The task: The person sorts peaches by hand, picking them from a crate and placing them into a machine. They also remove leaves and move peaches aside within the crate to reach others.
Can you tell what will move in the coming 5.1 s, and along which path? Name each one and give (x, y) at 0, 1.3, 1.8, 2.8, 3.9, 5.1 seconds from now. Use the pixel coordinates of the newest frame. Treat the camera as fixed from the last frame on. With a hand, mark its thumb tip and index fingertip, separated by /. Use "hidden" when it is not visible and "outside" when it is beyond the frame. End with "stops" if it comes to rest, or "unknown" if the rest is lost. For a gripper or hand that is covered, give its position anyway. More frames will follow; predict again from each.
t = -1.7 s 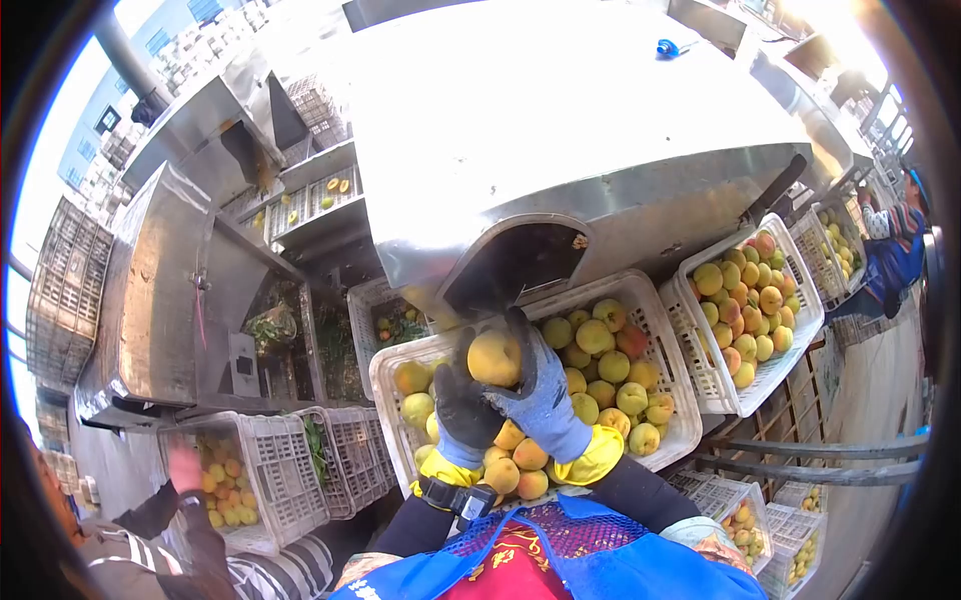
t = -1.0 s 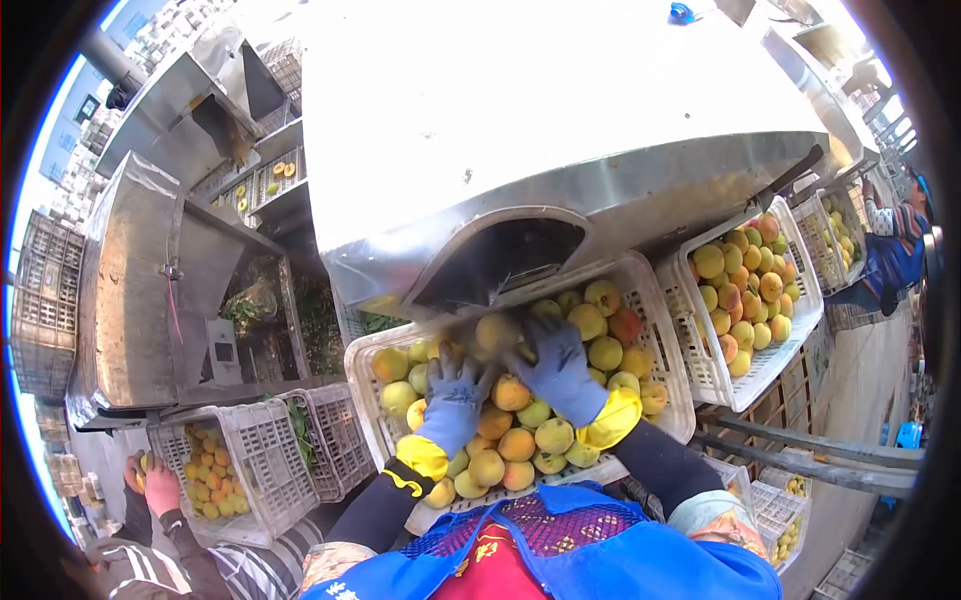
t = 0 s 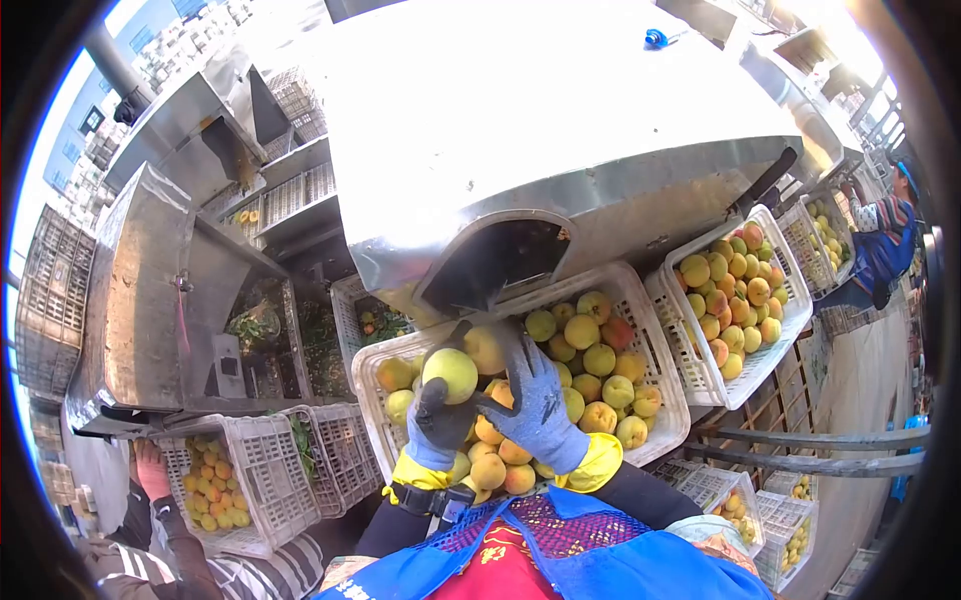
yellow-orange peach: hidden hidden (458, 381) (452, 344) hidden hidden
left hand: (427, 386)/(449, 350) (509, 419)/(520, 377) (451, 388)/(460, 370) (450, 365)/(454, 340) (470, 390)/(465, 349) (457, 392)/(460, 370)
right hand: (480, 397)/(508, 331) (477, 274)/(478, 244) (518, 378)/(489, 351) (462, 383)/(458, 322) (503, 341)/(505, 302) (468, 380)/(468, 351)

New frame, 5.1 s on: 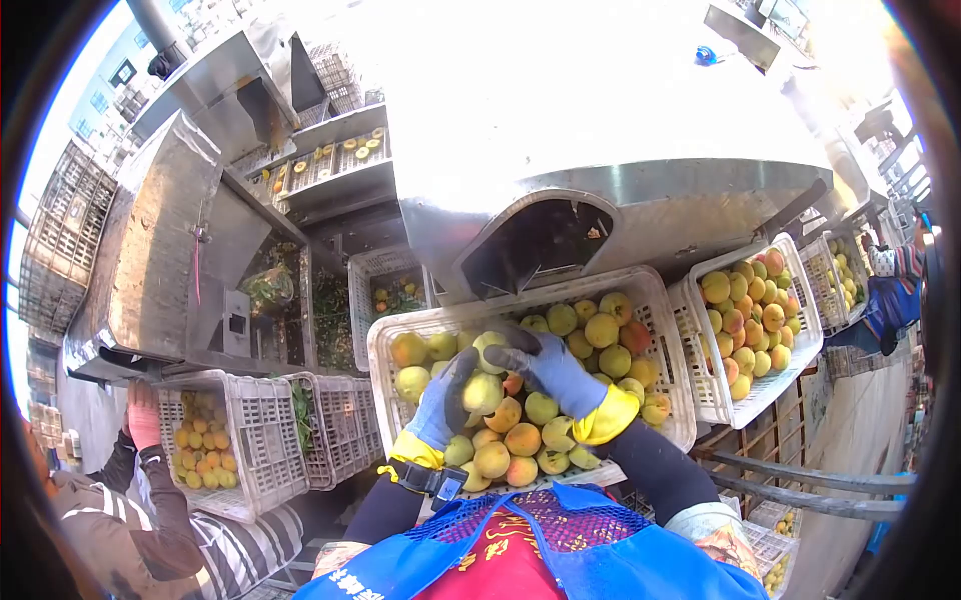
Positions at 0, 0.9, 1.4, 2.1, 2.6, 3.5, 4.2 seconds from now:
yellow peach: (482, 393) (488, 323) (502, 293) hidden hidden hidden hidden
yellow-green peach: hidden hidden hidden (514, 327) (525, 338) (517, 280) hidden
red-orange peach: (510, 382) (510, 382) (510, 382) hidden hidden (464, 326) (513, 294)
left hand: (474, 373)/(479, 353) (473, 327)/(489, 306) (496, 352)/(487, 320) (507, 403)/(528, 372) (500, 386)/(526, 372) (476, 346)/(488, 318) (489, 351)/(490, 329)
right hand: (492, 359)/(492, 332) (495, 299)/(510, 254) (478, 324)/(521, 256) (523, 338)/(529, 306) (532, 349)/(517, 312) (503, 300)/(535, 249) (496, 318)/(532, 257)

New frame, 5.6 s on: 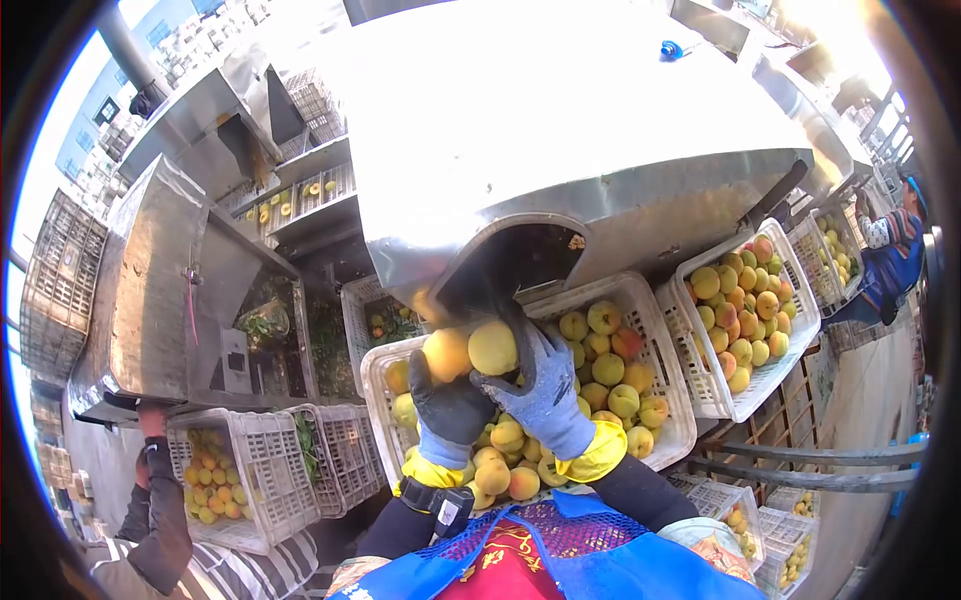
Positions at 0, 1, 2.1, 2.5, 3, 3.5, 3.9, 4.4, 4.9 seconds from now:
orange peach: (446, 354) (497, 308) hidden hidden hidden hidden hidden hidden hidden
red-blushed peach: hidden hidden (563, 383) (519, 385) (507, 331) hidden hidden hidden hidden
yellow-orange peach: hidden hidden (499, 441) (502, 429) (493, 404) (483, 355) (496, 348) hidden hidden
left hand: (480, 376)/(469, 342) (496, 403)/(493, 375) (499, 431)/(510, 413) (519, 410)/(514, 384) (512, 392)/(501, 352) (493, 370)/(498, 341) (463, 359)/(462, 329) (504, 433)/(521, 398) (508, 423)/(520, 389)
right hand: (477, 379)/(512, 304) (478, 333)/(510, 282) (576, 434)/(552, 403) (517, 418)/(535, 349) (492, 361)/(521, 294) (489, 325)/(495, 281) (482, 380)/(505, 310) (522, 339)/(507, 308) (553, 402)/(545, 345)

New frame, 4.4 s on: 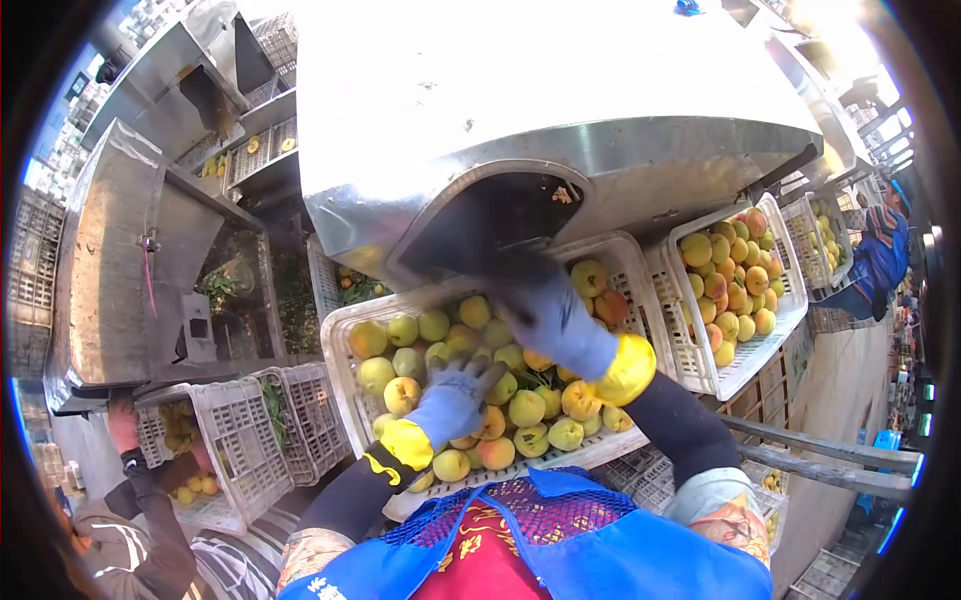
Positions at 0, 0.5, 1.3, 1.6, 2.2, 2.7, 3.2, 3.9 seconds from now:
yellow-orange peach: (539, 355) (535, 348) (466, 258) hidden hidden hidden hidden hidden
yellow-green peach: hidden (490, 381) (436, 333) (437, 323) (466, 278) hidden hidden hidden
yellow peach: hidden hidden hidden hidden hidden hidden (449, 358) (436, 332)
left hand: (477, 403)/(496, 366) (482, 395)/(495, 357) (443, 355)/(432, 313) (445, 340)/(450, 311) (462, 352)/(446, 313) (490, 381)/(486, 354) (420, 347)/(468, 333) (457, 360)/(426, 312)
right hand: (500, 306)/(484, 270) (533, 375)/(524, 310) (446, 286)/(487, 216) (449, 230)/(459, 191) (441, 303)/(481, 237) (513, 406)/(499, 369) (483, 407)/(495, 338) (451, 236)/(468, 192)

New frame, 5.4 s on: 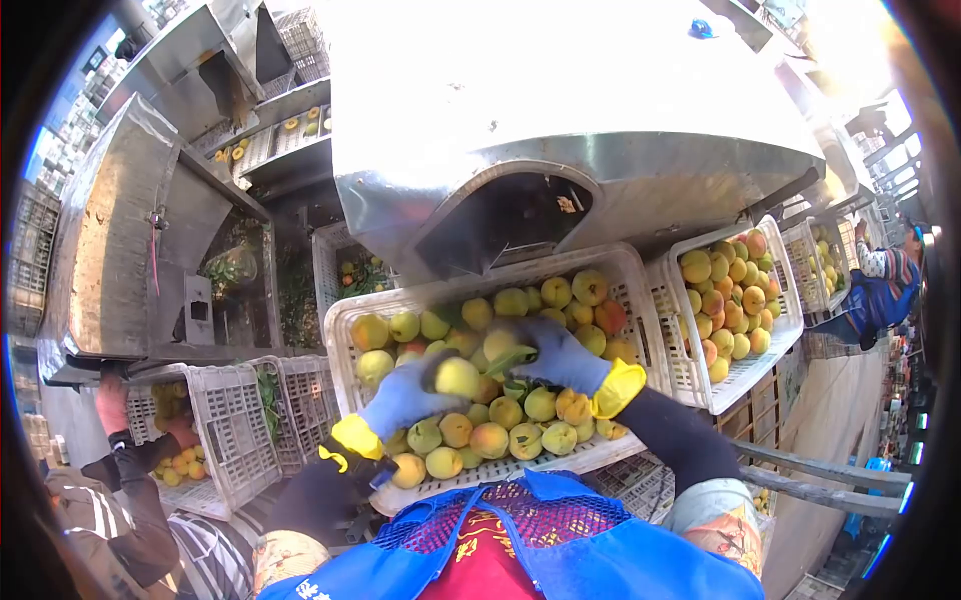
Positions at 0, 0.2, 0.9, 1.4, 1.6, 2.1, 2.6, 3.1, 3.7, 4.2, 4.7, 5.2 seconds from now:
pale yellow peach: (503, 345) (495, 338) (468, 249) hidden hidden hidden hidden hidden hidden hidden hidden hidden
yellow peach: (455, 378) (448, 354) (430, 320) (434, 326) (437, 311) (468, 300) (480, 245) hidden hidden hidden hidden hidden
orange blushed peach: hidden (455, 402) (440, 370) (442, 375) (448, 365) (459, 384) (462, 348) (463, 314) hidden hidden hidden hidden
green leaf: (510, 360) (516, 355) (509, 296) (503, 253) (485, 282) (439, 360) (429, 328) (417, 317) (519, 385) stops
yellow-green peach: hidden hidden hidden hidden hidden hidden hidden hidden hidden (477, 315) (470, 317) (476, 290)
yellow-green peach: hidden hidden hidden hidden hidden hidden hidden hidden hidden hidden (425, 337) (412, 316)
left hand: (451, 391)/(458, 361) (422, 360)/(456, 353) (403, 337)/(432, 323) (407, 330)/(444, 322) (398, 301)/(455, 299) (460, 358)/(458, 323) (473, 332)/(466, 303) (389, 317)/(441, 294) (452, 370)/(462, 342) (447, 376)/(452, 339) (395, 328)/(440, 309) (379, 303)/(415, 288)
right hand: (515, 368)/(501, 325) (497, 375)/(504, 311) (479, 254)/(490, 218) (474, 259)/(505, 216) (479, 223)/(496, 190) (463, 343)/(478, 258) (465, 266)/(501, 212) (455, 356)/(474, 275) (465, 240)/(488, 194) (497, 343)/(482, 312) (461, 354)/(486, 280) (460, 320)/(497, 253)

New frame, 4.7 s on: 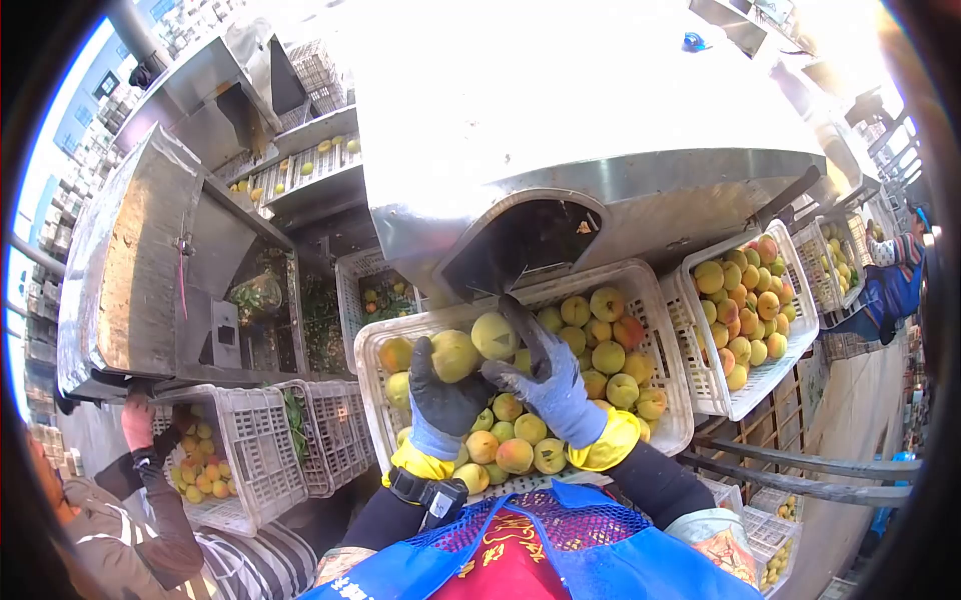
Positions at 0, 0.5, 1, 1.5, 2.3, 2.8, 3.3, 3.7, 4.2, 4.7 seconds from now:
yellow-green peach: (494, 334) (499, 309) hidden hidden hidden hidden hidden hidden hidden hidden
yellow-green peach: (452, 355) (441, 334) (465, 328) (497, 286) hidden hidden hidden hidden hidden hidden
yellow-green peach: hidden hidden hidden hidden (516, 353) (512, 326) hidden hidden hidden hidden
green peach: hidden hidden hidden hidden hidden (470, 342) (467, 323) (498, 316) hidden hidden
pale green peach: hidden hidden hidden hidden (404, 387) (404, 387) (404, 387) (404, 387) (422, 386) (439, 384)
left hand: (424, 347)/(465, 329) (409, 323)/(442, 309) (491, 343)/(482, 314) (456, 342)/(479, 328) (468, 402)/(476, 376) (443, 339)/(475, 320) (435, 322)/(478, 312) (481, 350)/(473, 318) (412, 405)/(422, 377) (444, 396)/(434, 367)
right hand: (486, 369)/(508, 300) (485, 338)/(517, 274) (484, 278)/(496, 238) (477, 312)/(507, 248) (513, 375)/(515, 336) (491, 359)/(524, 289) (480, 267)/(500, 230) (480, 341)/(510, 284) (500, 330)/(515, 292) (484, 344)/(514, 313)

